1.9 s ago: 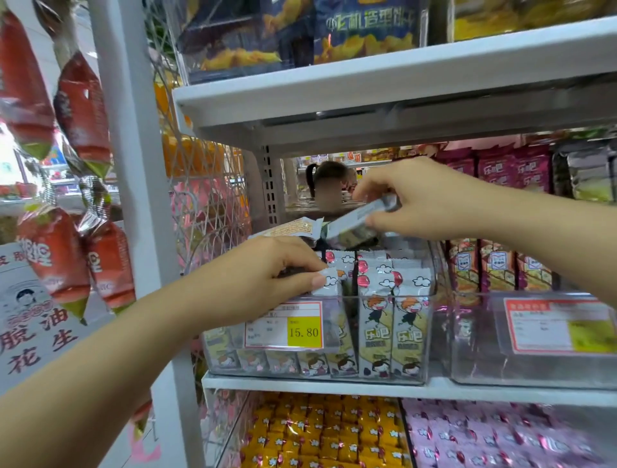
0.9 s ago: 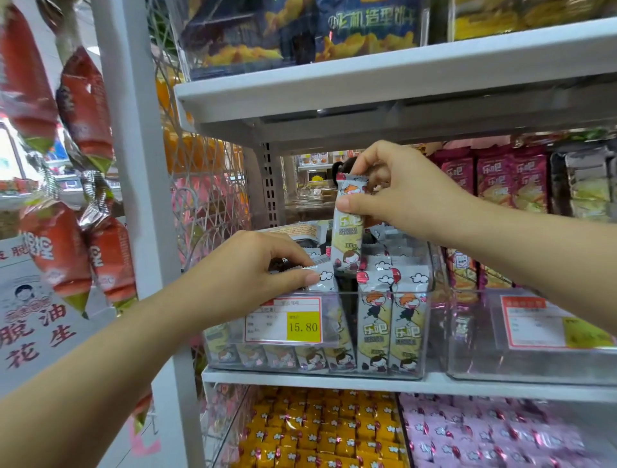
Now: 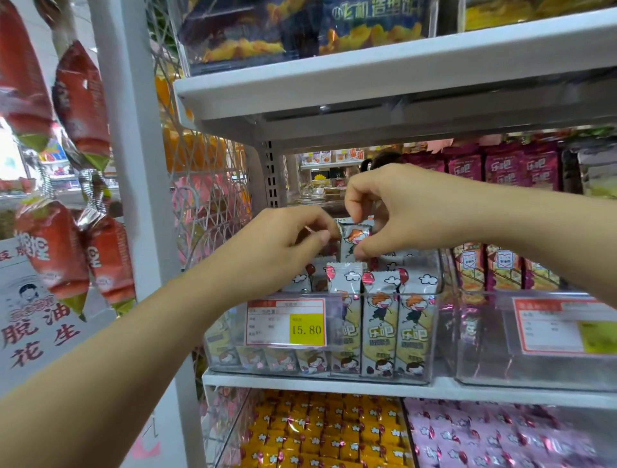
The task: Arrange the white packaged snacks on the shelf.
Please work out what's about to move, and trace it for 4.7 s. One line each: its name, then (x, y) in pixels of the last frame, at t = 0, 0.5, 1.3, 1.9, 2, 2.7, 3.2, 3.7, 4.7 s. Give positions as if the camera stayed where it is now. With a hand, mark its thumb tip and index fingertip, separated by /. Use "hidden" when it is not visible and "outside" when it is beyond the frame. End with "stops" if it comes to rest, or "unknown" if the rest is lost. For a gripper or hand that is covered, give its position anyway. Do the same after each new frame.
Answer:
white cartoon snack packet: (356, 243) (353, 202) (353, 236) hidden hidden hidden hidden hidden hidden
white cartoon snack packet: hidden hidden hidden (339, 229) (339, 229) (358, 205) (345, 248) (348, 267) hidden
white cartoon snack packet: (296, 231) (296, 231) (296, 231) (296, 231) (296, 231) (296, 231) (296, 231) (296, 231) (301, 201)
white cartoon snack packet: (345, 318) (345, 318) (345, 318) (338, 322) (337, 321) (338, 323) (338, 322) stops
left hand: (333, 231)/(341, 242) (333, 251)/(338, 254) (322, 238)/(332, 243) (335, 278)/(329, 278) (335, 277)/(329, 278) (334, 279)/(320, 283) (329, 277)/(323, 279) (333, 276)/(331, 279) (325, 273)/(327, 279)
right hand: (348, 254)/(353, 223) (350, 191)/(339, 170) (337, 246)/(335, 231) (350, 211)/(344, 196) (355, 225)/(352, 199) (352, 189)/(349, 150) (336, 254)/(330, 218) (335, 251)/(337, 252) (319, 170)/(316, 167)

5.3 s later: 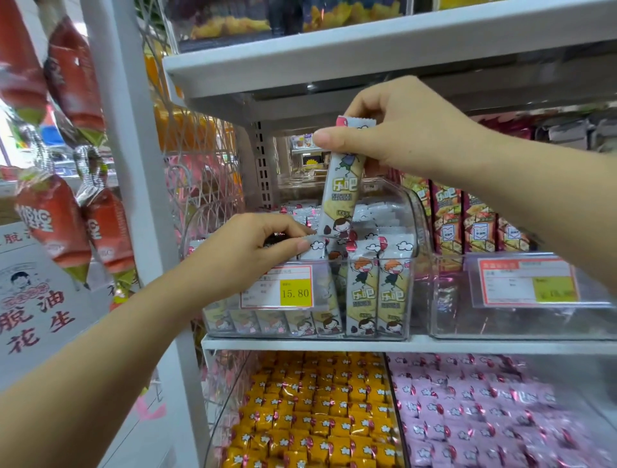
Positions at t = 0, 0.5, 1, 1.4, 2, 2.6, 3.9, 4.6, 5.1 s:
white cartoon snack packet: (343, 180) (339, 221) (335, 264) (335, 272) (335, 270) (337, 268) (337, 263) (342, 285) (342, 288)
white cartoon snack packet: (362, 290) (362, 290) (362, 290) (362, 290) (362, 290) (364, 291) (364, 266) (368, 253) (369, 290)
white cartoon snack packet: (393, 290) (393, 290) (393, 290) (393, 290) (393, 290) (393, 290) (395, 275) (398, 264) (398, 289)
left hand: (315, 240)/(312, 253) (307, 236)/(306, 249) (309, 232)/(310, 239) (306, 231)/(305, 239) (331, 225)/(345, 200) (345, 250)/(356, 216) (350, 256)/(346, 228) (356, 251)/(350, 240) (352, 249)/(349, 242)
right hand: (310, 130)/(340, 142) (298, 202)/(341, 188) (316, 230)/(335, 235) (318, 236)/(342, 236) (336, 252)/(336, 235) (359, 253)/(370, 253) (355, 202)/(360, 208) (353, 222)/(363, 204) (352, 245)/(404, 253)

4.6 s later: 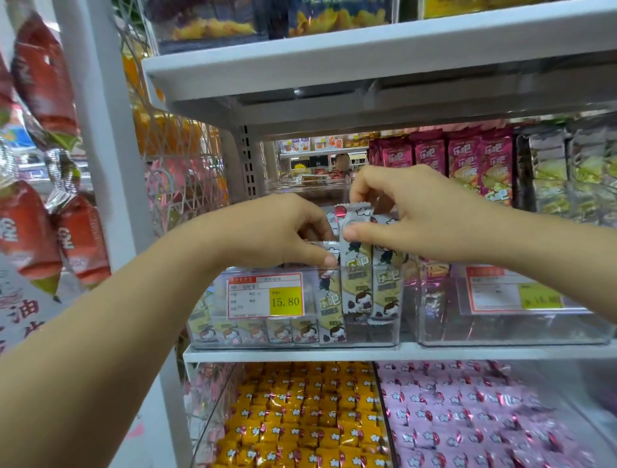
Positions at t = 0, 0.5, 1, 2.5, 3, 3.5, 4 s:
white cartoon snack packet: (330, 294) (330, 297) (332, 301) (331, 305) (333, 304) (328, 311) (328, 311)
white cartoon snack packet: (356, 261) (358, 299) stops
white cartoon snack packet: (387, 272) (386, 298) (386, 294) (388, 302) stops
left hand: (343, 259)/(338, 247) (340, 256)/(337, 249) (361, 261)/(359, 258) (361, 265)/(349, 262) (362, 259)/(358, 262) (287, 258)/(298, 257) (226, 241)/(243, 223)
right hand: (340, 229)/(351, 211) (339, 253)/(392, 260) (367, 257)/(369, 256) (369, 269)/(371, 263) (369, 264)/(367, 256) (346, 258)/(344, 264) (305, 254)/(286, 242)

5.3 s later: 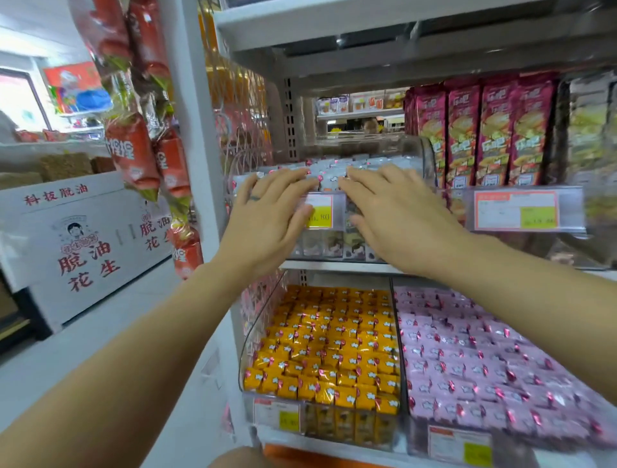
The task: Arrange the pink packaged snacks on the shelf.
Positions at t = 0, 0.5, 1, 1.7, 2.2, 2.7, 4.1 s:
left hand: (308, 201)/(315, 182) (328, 386)/(324, 375) (329, 378)/(326, 369) (295, 383)/(304, 365) (427, 389)/(432, 383) (446, 407)/(441, 389) (546, 424)/(547, 407)
right hand: (353, 210)/(337, 177) (362, 399)/(356, 392) (354, 387)/(350, 386) (334, 381)/(330, 368) (487, 403)/(475, 389) (485, 392)/(480, 376) (610, 439)/(594, 419)

